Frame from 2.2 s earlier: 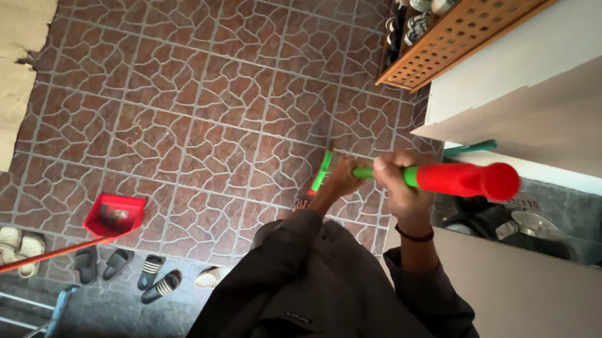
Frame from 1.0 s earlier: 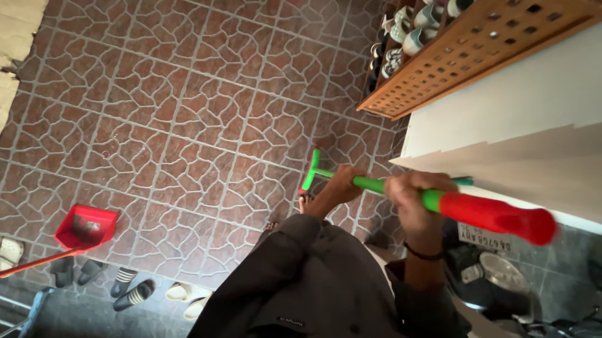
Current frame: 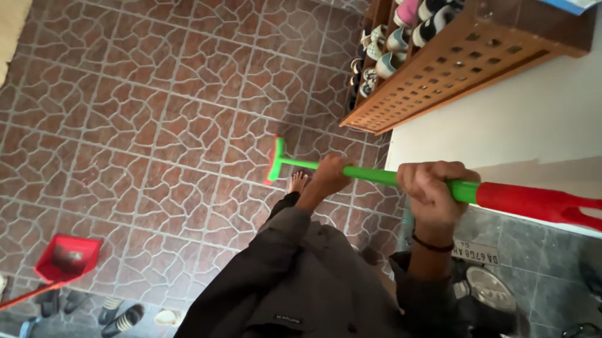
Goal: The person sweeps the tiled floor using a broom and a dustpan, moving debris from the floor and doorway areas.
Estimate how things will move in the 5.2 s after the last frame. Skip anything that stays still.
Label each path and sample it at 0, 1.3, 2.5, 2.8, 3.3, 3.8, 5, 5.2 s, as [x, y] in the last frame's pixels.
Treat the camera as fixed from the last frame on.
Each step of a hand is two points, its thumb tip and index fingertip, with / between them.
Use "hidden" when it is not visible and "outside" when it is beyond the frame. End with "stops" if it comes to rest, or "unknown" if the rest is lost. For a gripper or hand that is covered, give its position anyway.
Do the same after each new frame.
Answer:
green and red broom: [357, 173] [363, 53] outside outside outside outside outside outside
left hand: [349, 173]/[352, 170] [366, 70]/[356, 73] outside outside outside outside outside outside
right hand: [425, 172]/[428, 168] outside/[417, 19] outside outside outside outside outside outside

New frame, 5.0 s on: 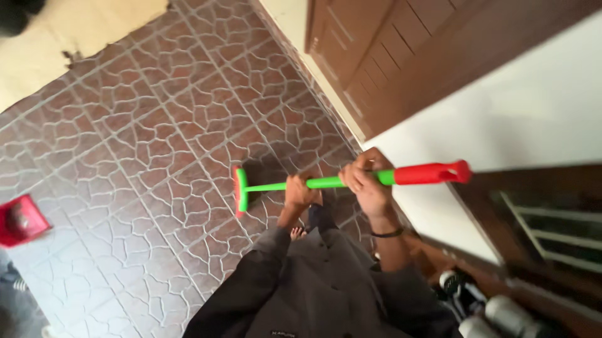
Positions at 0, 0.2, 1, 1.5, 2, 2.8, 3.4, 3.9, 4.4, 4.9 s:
green and red broom: [320, 183] [336, 161] [320, 118] [318, 68] [281, 45] outside outside outside outside outside
left hand: [317, 183]/[316, 179] [335, 164]/[336, 159] [318, 131]/[314, 126] [320, 85]/[321, 78] [294, 60]/[294, 58] [254, 7]/[252, 5] outside outside outside outside
right hand: [358, 168]/[360, 171] [380, 143]/[373, 157] [348, 88]/[371, 97] [341, 11]/[365, 26] outside outside outside outside outside outside

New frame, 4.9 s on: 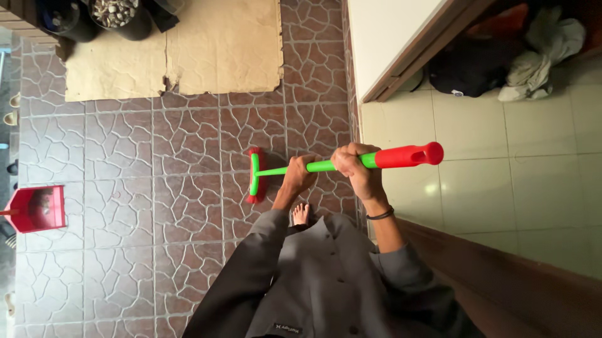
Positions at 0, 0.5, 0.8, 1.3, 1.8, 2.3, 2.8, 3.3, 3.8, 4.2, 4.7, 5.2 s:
green and red broom: [318, 166] [352, 124] [353, 87] [327, 92] [375, 29] [375, 18] [361, 23] outside outside outside outside outside
left hand: [316, 167]/[318, 164] [355, 129]/[350, 127] [360, 99]/[356, 97] [320, 108]/[319, 107] [371, 55]/[372, 53] [377, 39]/[378, 41] [350, 50]/[346, 49] outside outside outside outside outside
right hand: [341, 154]/[358, 167] [382, 104]/[394, 119] [378, 52]/[394, 74] [359, 48]/[371, 61] outside outside outside outside outside outside outside outside

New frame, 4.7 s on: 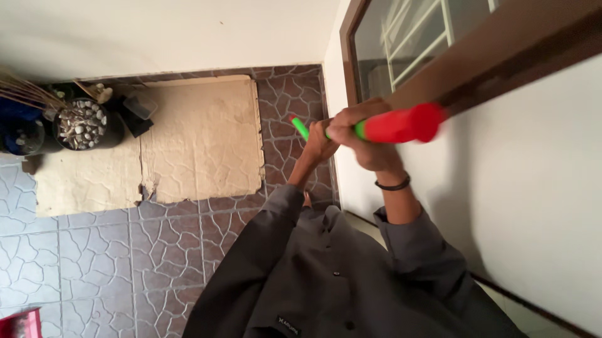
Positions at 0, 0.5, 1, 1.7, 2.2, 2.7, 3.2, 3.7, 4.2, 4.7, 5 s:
green and red broom: [329, 133] [309, 112] [304, 93] [257, 34] [223, 48] outside outside outside outside [154, 8] [136, 2]
left hand: [340, 130]/[341, 127] [314, 125]/[312, 122] [308, 107]/[307, 103] [268, 53]/[268, 49] [240, 71]/[238, 75] outside [222, 7]/[221, 17] [201, 5]/[199, 15] outside [164, 27]/[173, 37] [148, 25]/[157, 34]
right hand: [335, 123]/[344, 134] [314, 75]/[333, 84] [315, 41]/[337, 51] outside outside outside outside outside outside outside outside

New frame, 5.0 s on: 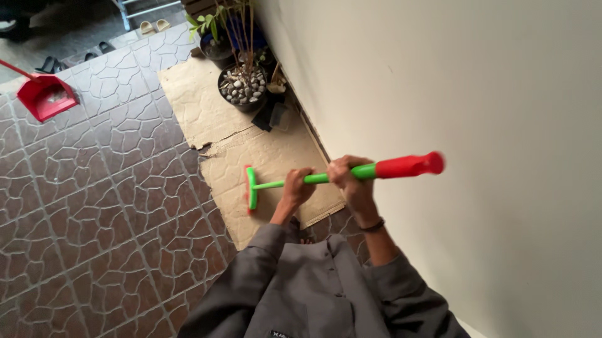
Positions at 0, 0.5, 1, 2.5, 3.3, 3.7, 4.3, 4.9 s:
green and red broom: [316, 178] [314, 138] [275, 120] [215, 87] [183, 100] [154, 108] [143, 128] [123, 142]
left hand: [313, 171]/[310, 179] [326, 145]/[322, 144] [286, 125]/[285, 129] [229, 98]/[230, 96] [202, 105]/[203, 107] [176, 111]/[176, 110] [169, 129]/[174, 138] [143, 142]/[145, 146]
right hand: [332, 166]/[340, 181] [292, 118]/[296, 131] [276, 96]/[282, 108] [197, 58]/[210, 62] [142, 74]/[163, 67] [128, 95]/[147, 87] [74, 93]/[87, 96] [67, 130]/[87, 119]

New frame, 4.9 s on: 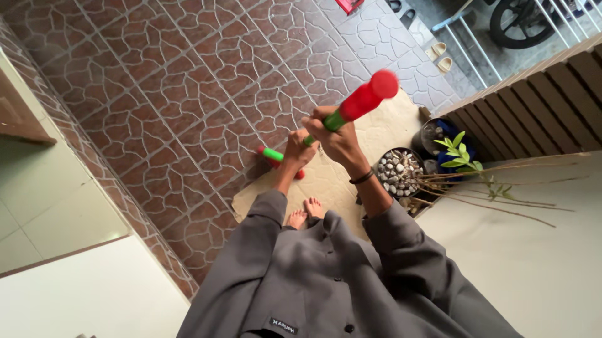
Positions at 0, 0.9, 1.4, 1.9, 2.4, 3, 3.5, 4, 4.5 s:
green and red broom: [309, 140] [302, 144] [292, 125] [244, 152] [246, 149] [264, 144] [281, 136] [330, 138] [338, 139]
left hand: [316, 138]/[313, 139] [302, 146]/[299, 151] [302, 125]/[296, 121] [257, 151]/[254, 156] [273, 146]/[266, 149] [293, 149]/[285, 149] [298, 134]/[297, 136] [339, 144]/[331, 146] [345, 136]/[339, 140]
right hand: [307, 120]/[322, 133] [307, 112]/[323, 123] [274, 121]/[286, 126] [228, 121]/[249, 132] [209, 142]/[220, 148] [237, 115]/[250, 127] [265, 108]/[280, 127] [340, 108]/[345, 133] [341, 107]/[355, 127]

